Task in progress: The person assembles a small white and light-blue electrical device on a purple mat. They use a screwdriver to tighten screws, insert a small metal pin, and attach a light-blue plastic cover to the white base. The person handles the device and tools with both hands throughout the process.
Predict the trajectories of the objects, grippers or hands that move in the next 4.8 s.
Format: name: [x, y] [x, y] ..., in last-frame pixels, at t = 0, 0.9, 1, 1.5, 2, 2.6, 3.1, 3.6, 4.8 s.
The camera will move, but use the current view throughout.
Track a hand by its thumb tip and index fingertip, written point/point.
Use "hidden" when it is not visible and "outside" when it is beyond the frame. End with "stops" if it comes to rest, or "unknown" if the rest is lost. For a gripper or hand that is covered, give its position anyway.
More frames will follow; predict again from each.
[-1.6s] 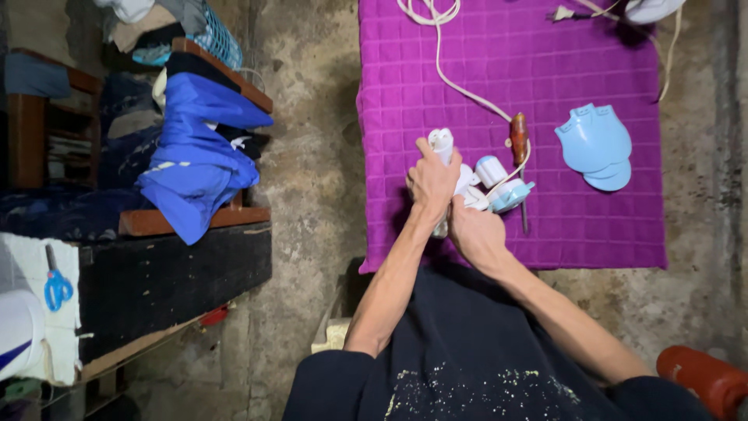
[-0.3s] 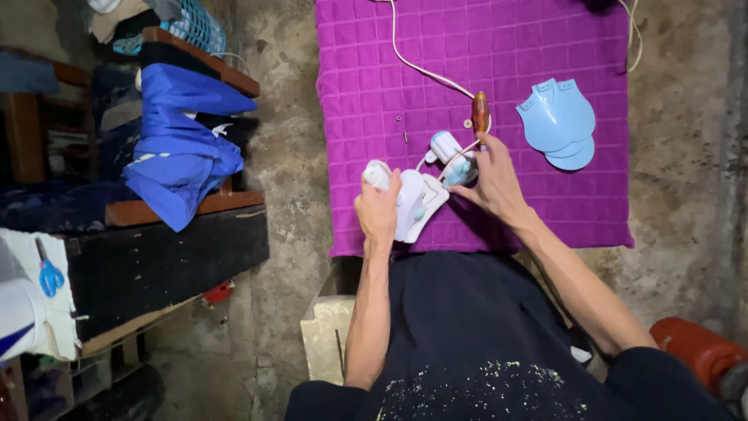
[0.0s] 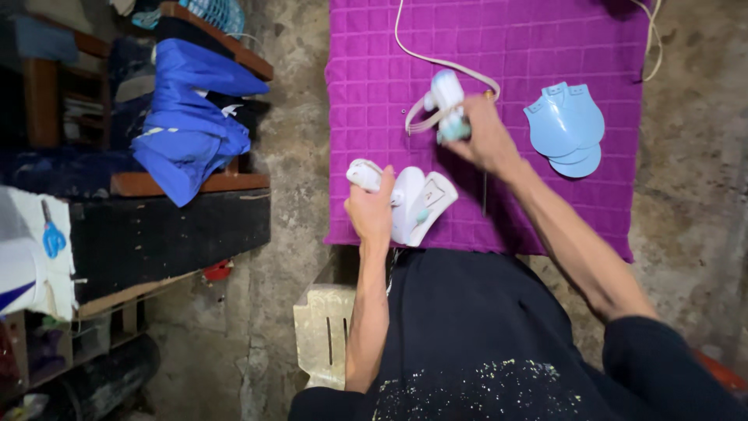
white clip-on fan base with arm: [409, 203] [434, 171] [432, 171] [429, 175] [429, 175] [427, 185] [433, 179] stops
white and light-blue fan motor with cord: [449, 108] [456, 63] stops
small black screwdriver: hidden [445, 156] [440, 161] [444, 162] [438, 167] [436, 164] [438, 170] [441, 176] [431, 176]
left hand: [390, 170]/[376, 176] [429, 130]/[411, 138] [428, 136]/[411, 138] [411, 154]/[421, 151] [409, 155]/[419, 153] [420, 148]/[424, 153] [424, 145]/[418, 158] [417, 145]/[418, 150] [415, 155]/[414, 155]
right hand: [448, 144]/[458, 113] [422, 169]/[436, 136] [421, 169]/[436, 140] [420, 170]/[436, 139] [421, 172]/[429, 145] [419, 170]/[425, 142] [450, 159]/[461, 150] [444, 185]/[447, 175] [449, 190]/[454, 186]

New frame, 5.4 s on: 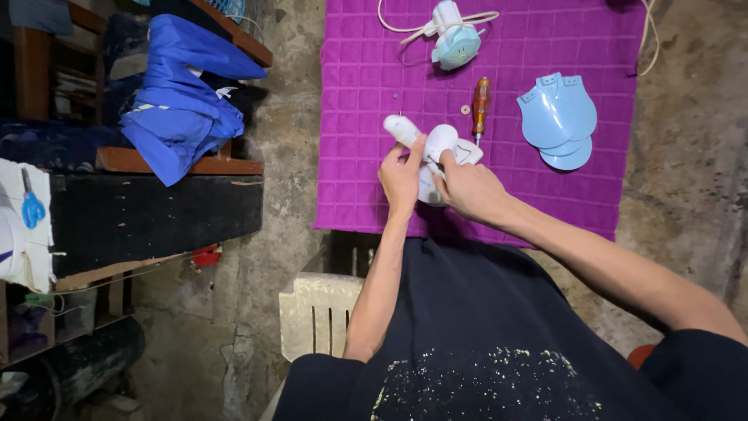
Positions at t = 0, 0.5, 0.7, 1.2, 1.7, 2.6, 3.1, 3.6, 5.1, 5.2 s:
white clip-on fan base with arm: [435, 157] [439, 162] [440, 163] [441, 165] [447, 164] stops
small black screwdriver: [438, 171] [439, 169] [442, 170] [447, 177] [447, 174] [453, 182] [448, 176] [454, 180] [450, 187] [456, 187]
left hand: [422, 140]/[417, 141] [430, 148]/[423, 151] [429, 149]/[424, 153] [430, 152]/[425, 151] [435, 158]/[428, 158] [435, 158]/[431, 162] [438, 161]/[431, 158] stops
right hand: [438, 177]/[450, 166] [451, 187]/[450, 171] [445, 181]/[451, 178] [445, 181]/[450, 179] [453, 175]/[449, 188] [453, 186]/[447, 187] [453, 190]/[457, 184] [455, 184]/[458, 182] [453, 189]/[463, 196] [457, 188]/[466, 191]

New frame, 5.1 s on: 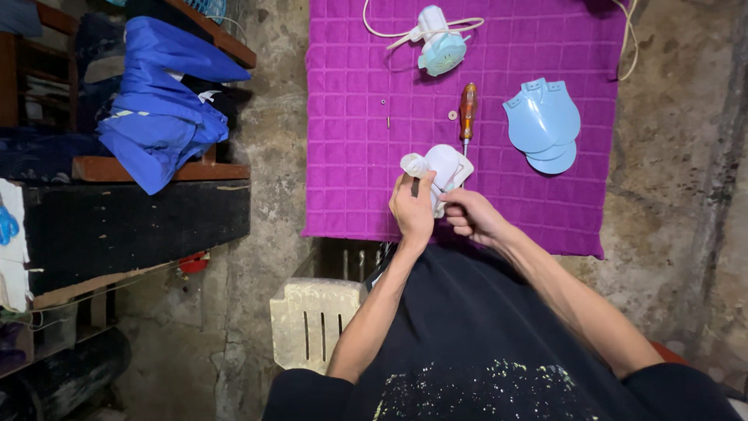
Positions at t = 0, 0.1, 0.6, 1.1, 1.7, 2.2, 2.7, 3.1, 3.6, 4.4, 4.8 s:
white clip-on fan base with arm: [441, 173] [440, 172] [439, 171] [439, 169] [419, 157] [423, 154] [423, 150] [425, 157] [424, 160] [428, 155] [423, 157]
large amber-handled screwdriver: [465, 141] [465, 141] [465, 141] [465, 141] [465, 141] [465, 141] [465, 141] [465, 141] [465, 141] [537, 110] [471, 151]
small black screwdriver: [441, 193] [447, 193] [449, 199] [443, 189] [424, 153] [426, 149] [421, 151] [429, 153] [451, 152] [487, 151] [487, 151]
left hand: [430, 174]/[423, 169] [431, 174]/[423, 167] [428, 172]/[420, 167] [429, 169]/[420, 164] [402, 134]/[407, 141] [402, 131]/[407, 140] [405, 133]/[408, 138] [399, 133]/[405, 138] [398, 131]/[404, 134] [405, 125]/[409, 139] [395, 126]/[397, 135]
right hand: [443, 195]/[454, 202] [447, 195]/[457, 197] [446, 197]/[445, 202] [444, 200]/[448, 190] [430, 163]/[437, 158] [433, 150]/[435, 164] [435, 164]/[439, 158] [436, 153]/[438, 170] [484, 140]/[480, 127] [548, 146]/[543, 120] [483, 173]/[480, 148]

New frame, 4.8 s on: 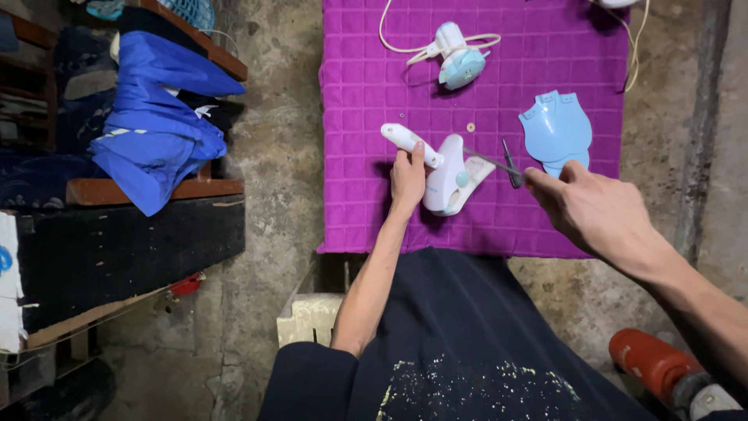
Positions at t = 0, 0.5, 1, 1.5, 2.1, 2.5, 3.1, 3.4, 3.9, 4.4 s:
large amber-handled screwdriver: [526, 177] [496, 188] [492, 184] [487, 181] [474, 181] [477, 176] [476, 166] [475, 169] [471, 163] [464, 154]
right hand: [536, 197]/[527, 171] [511, 210]/[504, 185] [509, 209]/[502, 184] [516, 220]/[504, 183] [520, 214]/[496, 175] [503, 216]/[514, 190] [490, 187]/[518, 189] [500, 204]/[498, 173] [486, 184]/[512, 182] [506, 176]/[487, 147]

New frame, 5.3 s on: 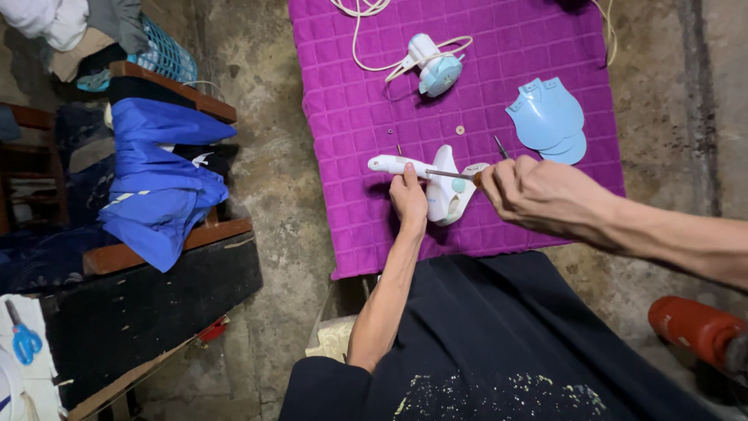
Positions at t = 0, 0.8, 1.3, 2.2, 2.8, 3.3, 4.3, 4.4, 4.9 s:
white clip-on fan base with arm: [443, 185] [446, 186] [443, 186] [445, 186] [452, 186] [454, 184] [445, 189] [440, 191] [458, 188]
large amber-handled screwdriver: [473, 178] [470, 176] [479, 185] [488, 202] [497, 200] [518, 188] [542, 191] [554, 188] [520, 158]
left hand: [408, 165]/[417, 175] [413, 164]/[420, 173] [414, 161]/[419, 172] [413, 160]/[422, 170] [430, 155]/[430, 164] [434, 156]/[433, 162] [446, 167]/[426, 150] [447, 170]/[430, 158] [451, 147]/[429, 162]
right hand: [509, 181]/[516, 165] [500, 176]/[504, 157] [496, 199]/[494, 184] [507, 208]/[498, 181] [528, 203]/[508, 176] [513, 202]/[526, 196] [565, 195]/[559, 187] [584, 197]/[580, 174] [508, 174]/[500, 165]

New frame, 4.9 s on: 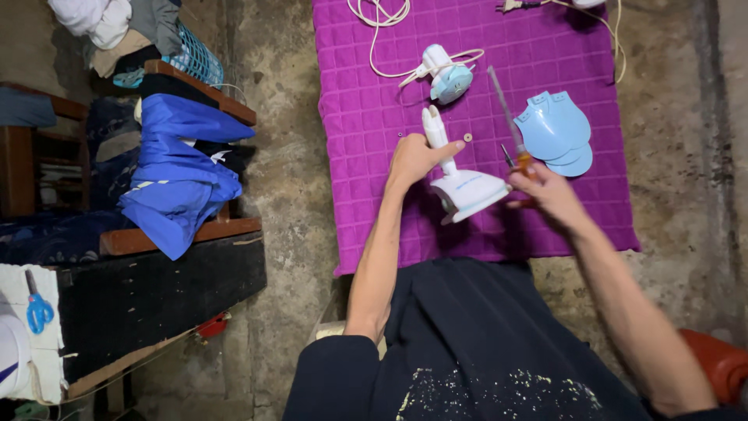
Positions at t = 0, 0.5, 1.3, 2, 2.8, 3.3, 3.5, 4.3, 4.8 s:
white clip-on fan base with arm: [464, 187] [469, 182] [458, 193] [450, 205] [452, 202] [472, 156] [484, 141] [463, 128] [455, 134]
large amber-handled screwdriver: [520, 152] [511, 163] [519, 160] [498, 174] [486, 166] [557, 138] stops
left hand: [459, 147]/[438, 162] [458, 136]/[435, 157] [425, 108]/[421, 124] [454, 159]/[452, 161] [472, 234]/[440, 216] [472, 191]/[465, 181] [479, 186]/[476, 173] [452, 174]/[445, 155] [429, 191]/[431, 172]
right hand: [514, 177]/[507, 170] [529, 159]/[492, 166] [501, 187]/[497, 173] [483, 204]/[491, 197] [474, 202]/[497, 185] [471, 213]/[482, 173] [478, 205]/[496, 163] [444, 188]/[468, 139] [427, 207]/[445, 160]

